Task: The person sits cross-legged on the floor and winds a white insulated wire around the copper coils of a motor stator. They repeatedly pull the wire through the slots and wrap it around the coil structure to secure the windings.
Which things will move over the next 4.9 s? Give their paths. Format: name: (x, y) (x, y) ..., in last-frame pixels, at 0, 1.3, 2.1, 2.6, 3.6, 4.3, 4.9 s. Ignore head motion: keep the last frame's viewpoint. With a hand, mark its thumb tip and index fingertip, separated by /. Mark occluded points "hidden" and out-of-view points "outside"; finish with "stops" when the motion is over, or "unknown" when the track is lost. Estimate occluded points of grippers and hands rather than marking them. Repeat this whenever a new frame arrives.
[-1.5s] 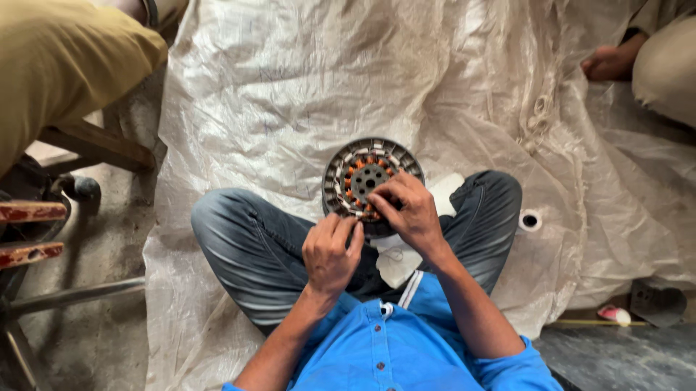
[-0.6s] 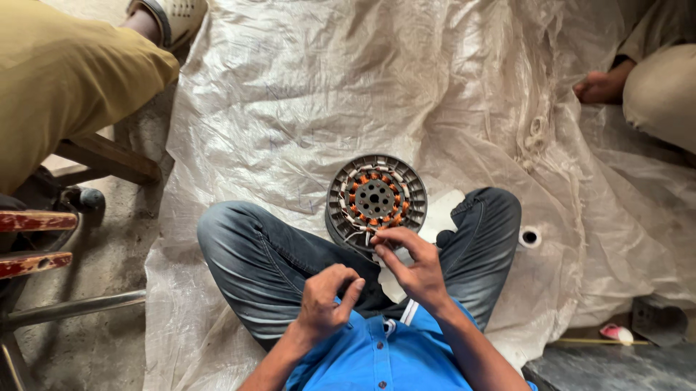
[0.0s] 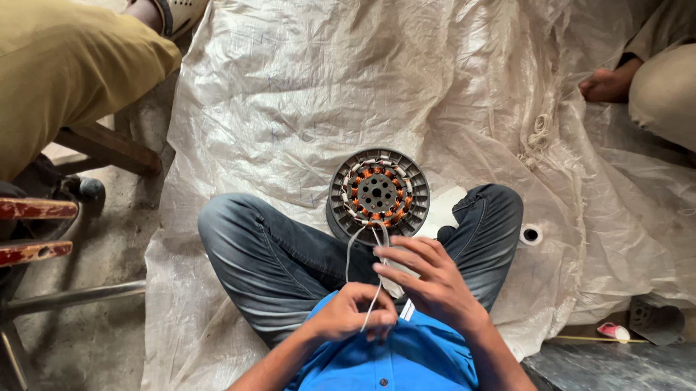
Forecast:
white binding string: (382, 255) (378, 245) (385, 229) (376, 206) (379, 219) (458, 272) (371, 242)
left hand: (389, 319)/(390, 322) (376, 264)/(391, 265) (367, 219)/(368, 207) (364, 237)/(363, 228) stops
right hand: (396, 283)/(378, 271) (437, 250)/(438, 242) (383, 254)/(381, 243) (368, 221)/(372, 213) (393, 231)/(402, 223) (554, 268)/(570, 255) (370, 258)/(374, 251)

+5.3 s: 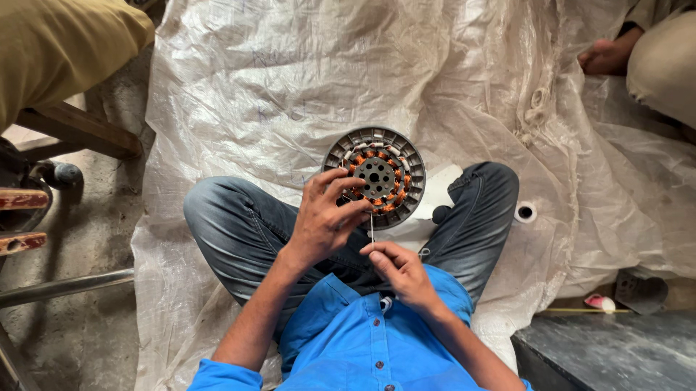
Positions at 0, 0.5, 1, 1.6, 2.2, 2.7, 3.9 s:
white binding string: (372, 235) (373, 245) (439, 271) (434, 259) (381, 262) (383, 260) (360, 239)
left hand: (366, 219)/(366, 207) (361, 219)/(364, 208) (389, 280)/(391, 275) (381, 281)/(376, 276) (369, 266)/(369, 259) (370, 259)/(368, 258) (372, 269)/(374, 267)
right hand: (374, 256)/(363, 253) (377, 268)/(370, 261) (614, 264)/(610, 265) (568, 203)/(566, 194) (413, 271)/(401, 265) (439, 249)/(424, 242) (382, 273)/(379, 258)

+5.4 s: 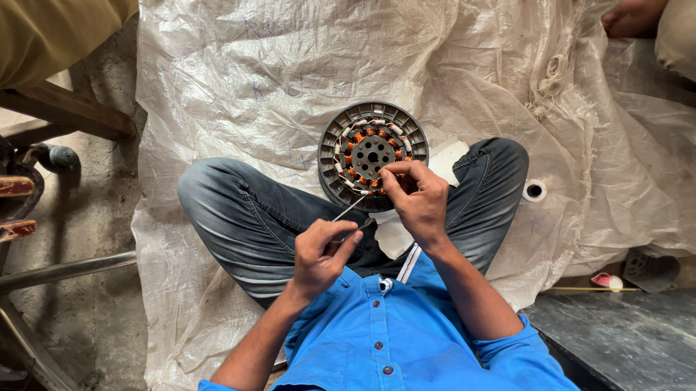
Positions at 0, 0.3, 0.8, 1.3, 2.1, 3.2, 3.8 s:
white binding string: (350, 209) (355, 197) (363, 196) (362, 203) (364, 217) (365, 231) (354, 209)
left hand: (358, 235)/(353, 228) (366, 212)/(366, 197) (369, 209)/(372, 199) (370, 236)/(367, 230) (381, 277)/(385, 268) (381, 287)/(388, 280) (337, 243)/(357, 247)
right hand: (386, 173)/(387, 170) (381, 172)/(384, 171) (377, 174)/(378, 167) (376, 223)/(378, 194) (394, 236)/(370, 224) (388, 229)/(374, 217) (391, 262)/(389, 254)

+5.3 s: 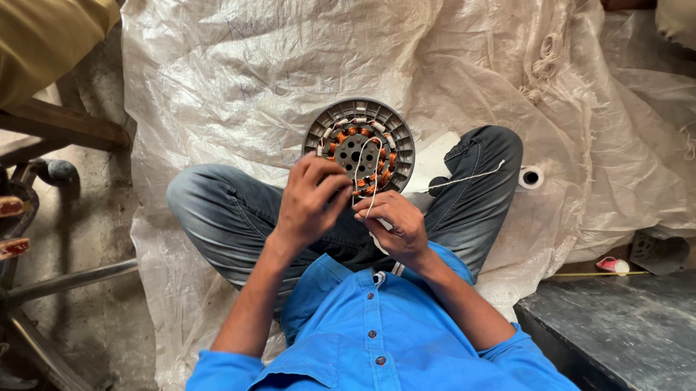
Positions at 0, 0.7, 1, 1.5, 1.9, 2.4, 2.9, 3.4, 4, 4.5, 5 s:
white binding string: (374, 190) (359, 172) (359, 166) (357, 178) (361, 187) (375, 249) (359, 217) (357, 224) (383, 224) (392, 247) (443, 236)
left hand: (349, 191)/(346, 182) (347, 203)/(343, 195) (346, 202)/(342, 194) (348, 208)/(348, 191) (350, 205)/(349, 192) (351, 204)/(349, 191) (354, 204)/(350, 191) (349, 202)/(347, 192) (345, 191)/(343, 182) (361, 255)/(360, 246) (362, 255)/(362, 249)
right hand: (359, 219)/(365, 215) (354, 186)/(357, 183) (350, 183)/(357, 179) (370, 183)/(383, 172) (370, 210)/(377, 200) (389, 242)/(396, 240) (363, 233)/(369, 233) (365, 249)/(359, 247) (420, 261)/(415, 257) (482, 248)/(472, 237) (619, 211)/(621, 207)

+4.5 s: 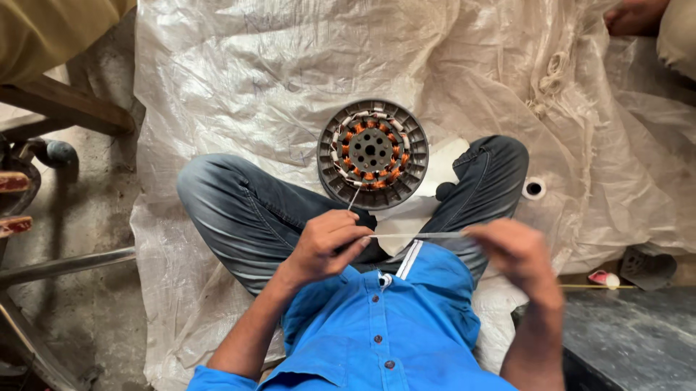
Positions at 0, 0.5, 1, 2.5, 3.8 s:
white binding string: (397, 236) (444, 229) (427, 223) (348, 194) (353, 190)
left hand: (368, 242)/(368, 232) (369, 241)/(370, 235) (375, 236)/(373, 221) (355, 224)/(351, 212) (349, 205)/(350, 212)
right hand: (482, 243)/(474, 232) (609, 217)/(610, 214) (502, 190)/(493, 197) (411, 195)/(419, 189) (414, 178)/(419, 177)

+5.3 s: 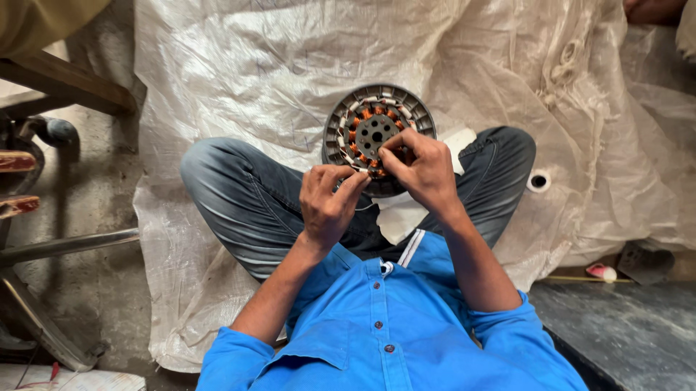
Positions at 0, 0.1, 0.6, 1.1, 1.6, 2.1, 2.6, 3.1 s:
white binding string: (368, 174) (366, 175) (358, 187) (350, 212) (340, 215) (364, 229) (356, 226) (378, 207)
left hand: (367, 179)/(363, 171) (372, 184)/(364, 178) (364, 237)/(359, 229) (359, 237)/(362, 224) (352, 271)/(358, 263) (395, 308)/(394, 301) (387, 323)/(395, 302) (356, 258)/(354, 249)
right hand: (382, 150)/(388, 145) (378, 155)/(383, 145) (372, 209)/(381, 176) (335, 271)/(328, 261) (337, 294)/(306, 286) (380, 216)/(385, 205) (380, 228)/(373, 220) (430, 268)/(430, 264)

